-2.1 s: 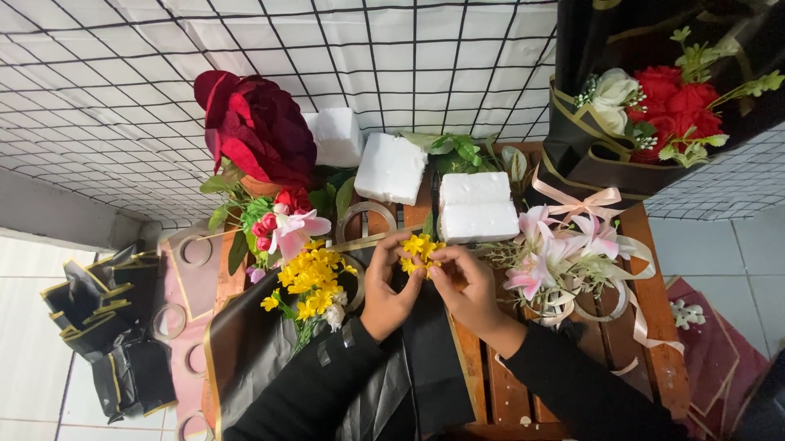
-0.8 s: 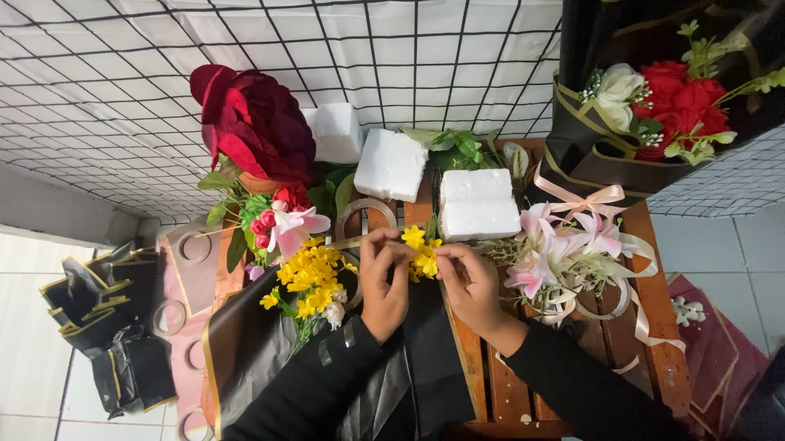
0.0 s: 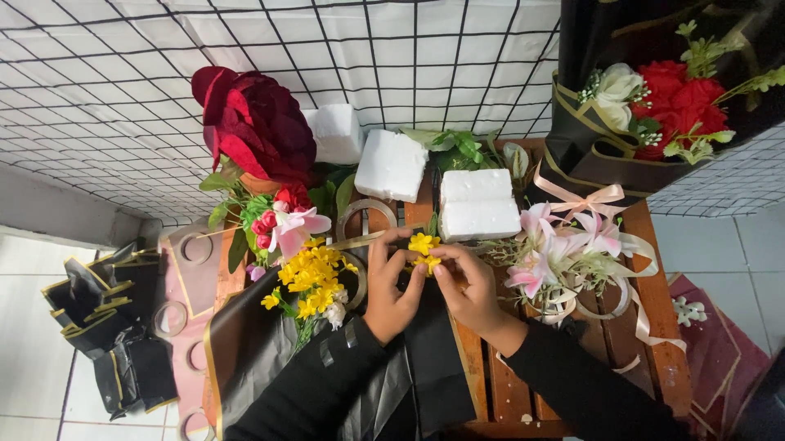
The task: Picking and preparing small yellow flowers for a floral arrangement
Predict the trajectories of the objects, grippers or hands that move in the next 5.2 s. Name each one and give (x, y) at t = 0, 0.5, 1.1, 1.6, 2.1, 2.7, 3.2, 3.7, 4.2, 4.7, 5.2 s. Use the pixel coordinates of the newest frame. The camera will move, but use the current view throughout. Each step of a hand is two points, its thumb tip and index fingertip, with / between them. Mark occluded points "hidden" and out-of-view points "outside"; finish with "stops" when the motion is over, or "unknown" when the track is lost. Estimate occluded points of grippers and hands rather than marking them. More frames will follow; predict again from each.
right hand: (438, 263)/(432, 251) (435, 258)/(437, 264) (439, 258)/(436, 262) (429, 262)/(434, 256) (434, 262)/(430, 250) (443, 253)/(435, 258) (432, 260)/(433, 261) (444, 257)/(433, 263) (444, 259)/(441, 266) (464, 251)/(458, 253) (430, 262)/(438, 257)

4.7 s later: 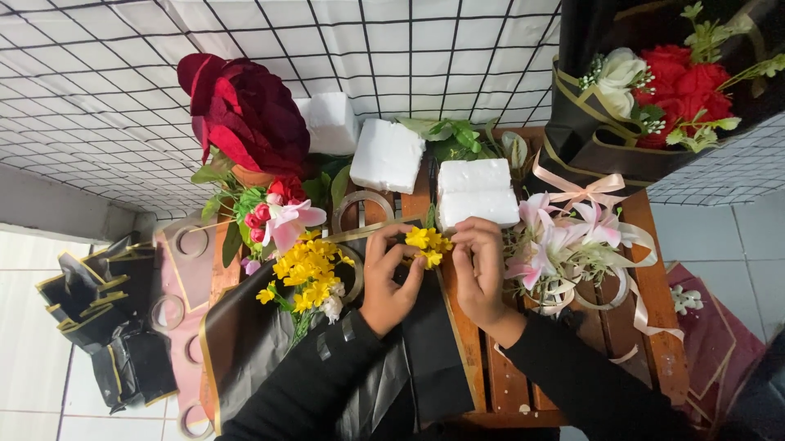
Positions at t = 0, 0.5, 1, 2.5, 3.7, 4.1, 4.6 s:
right hand: (462, 243)/(456, 245) (427, 254)/(435, 249) (429, 254)/(426, 245) (430, 262)/(440, 235) (435, 247)/(432, 262) (427, 254)/(431, 258) (419, 261)/(427, 255)

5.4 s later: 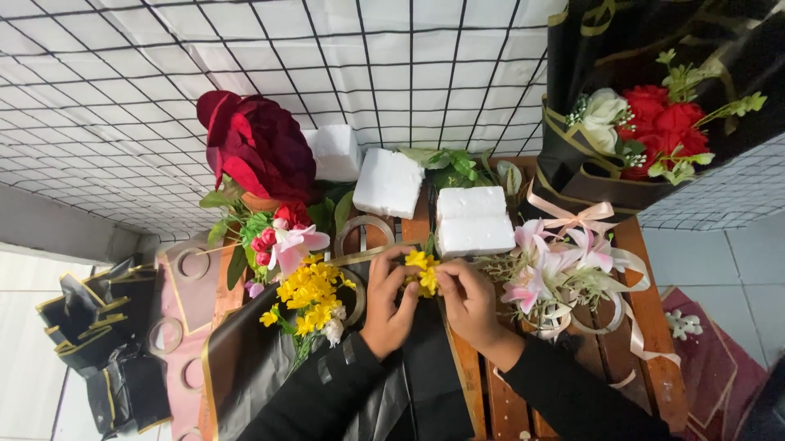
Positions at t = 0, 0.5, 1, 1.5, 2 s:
right hand: (442, 268)/(433, 271) (424, 284)/(429, 273) (421, 281)/(429, 270) (443, 268)/(432, 278) (430, 288)/(426, 274)

